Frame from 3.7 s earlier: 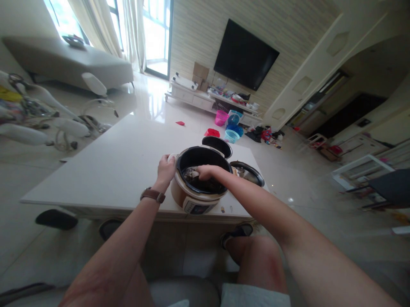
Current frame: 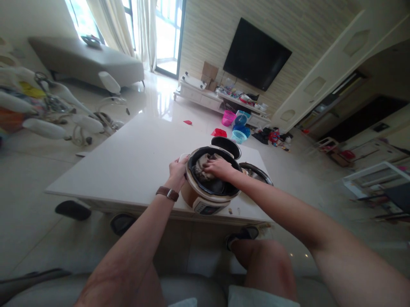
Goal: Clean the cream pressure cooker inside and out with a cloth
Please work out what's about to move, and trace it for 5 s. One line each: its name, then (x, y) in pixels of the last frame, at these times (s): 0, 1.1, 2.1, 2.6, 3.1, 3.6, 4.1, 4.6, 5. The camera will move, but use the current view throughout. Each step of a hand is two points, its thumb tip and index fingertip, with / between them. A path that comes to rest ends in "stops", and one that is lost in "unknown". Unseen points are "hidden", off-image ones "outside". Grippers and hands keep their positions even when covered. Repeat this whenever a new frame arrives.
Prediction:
brown and beige patterned cloth: (206, 168) (205, 170) (231, 165) (227, 165) (249, 141) (209, 149) (212, 178) (207, 159) (217, 185)
right hand: (212, 171)/(206, 172) (203, 173)/(200, 169) (244, 171)/(233, 171) (235, 165)/(230, 163) (251, 145)/(250, 140) (210, 154)/(207, 148) (219, 184)/(210, 181) (209, 170)/(207, 174) (221, 186)/(219, 185)

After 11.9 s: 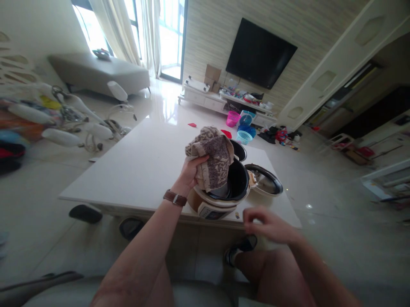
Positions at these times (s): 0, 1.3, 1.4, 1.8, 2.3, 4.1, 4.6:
brown and beige patterned cloth: (211, 158) (220, 160) (222, 162) (236, 181) (208, 171) (208, 163) (226, 162)
left hand: (210, 156)/(208, 152) (214, 164)/(215, 162) (217, 168)/(218, 163) (232, 187)/(235, 187) (208, 180)/(211, 185) (207, 180)/(208, 182) (223, 173)/(222, 176)
right hand: (240, 224)/(244, 225) (258, 180)/(256, 179) (256, 178)/(254, 177) (254, 177)/(252, 176) stops

